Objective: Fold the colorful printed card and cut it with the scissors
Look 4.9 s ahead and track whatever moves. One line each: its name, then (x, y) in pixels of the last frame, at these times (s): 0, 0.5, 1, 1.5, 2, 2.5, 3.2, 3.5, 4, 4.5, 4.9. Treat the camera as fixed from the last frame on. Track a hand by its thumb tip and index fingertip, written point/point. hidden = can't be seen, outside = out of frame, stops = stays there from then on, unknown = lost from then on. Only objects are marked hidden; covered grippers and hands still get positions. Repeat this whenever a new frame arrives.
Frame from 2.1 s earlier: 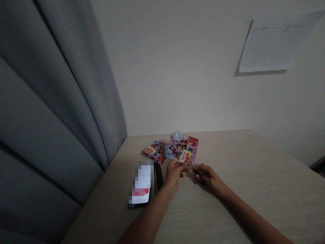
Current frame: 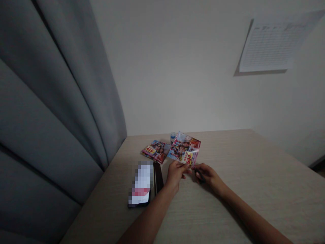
colorful printed card: (185, 148) (185, 149) (185, 149) (182, 148) (185, 154) (190, 159) (190, 160) (191, 160) (191, 161) (196, 154) (192, 156)
black-handled scissors: (196, 169) (196, 169) (196, 169) (196, 169) (202, 158) (206, 156) (202, 157) (202, 158) (202, 158) (209, 156) (205, 155)
left hand: (191, 164)/(187, 163) (190, 164)/(187, 164) (189, 165)/(187, 163) (187, 163)/(185, 161) (184, 161)/(183, 160) (185, 162)/(182, 163) (185, 162)/(182, 164) (184, 162)/(181, 165) (183, 161)/(181, 163) (184, 160)/(182, 165) (195, 170)/(196, 169)
right hand: (195, 173)/(194, 171) (195, 174)/(194, 171) (196, 173)/(194, 172) (195, 174)/(194, 172) (203, 166)/(200, 159) (208, 163)/(206, 156) (206, 166)/(203, 159) (206, 165)/(202, 159) (206, 167)/(203, 159) (210, 162)/(209, 154) (206, 163)/(206, 155)

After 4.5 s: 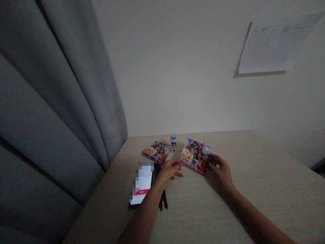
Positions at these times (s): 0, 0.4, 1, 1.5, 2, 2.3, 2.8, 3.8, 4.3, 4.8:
colorful printed card: (196, 155) (192, 157) (191, 155) (190, 154) (184, 151) (185, 151) (175, 146) (168, 145) stops
black-handled scissors: (209, 157) (204, 156) (202, 157) (202, 158) (201, 158) (202, 159) (199, 161) (192, 171) stops
left hand: (183, 161)/(182, 166) (194, 171)/(195, 169) (189, 168)/(190, 166) (191, 170)/(191, 169) (186, 166)/(186, 166) (186, 167)/(186, 166) (181, 160)/(179, 161) (176, 158)/(175, 159) (178, 158)/(176, 159) (179, 158)/(177, 159)
right hand: (209, 163)/(209, 155) (205, 164)/(205, 156) (203, 165)/(202, 157) (203, 165)/(202, 157) (202, 165)/(201, 158) (203, 164)/(201, 159) (199, 167)/(199, 162) (194, 178)/(193, 175) (193, 179)/(192, 176) unknown

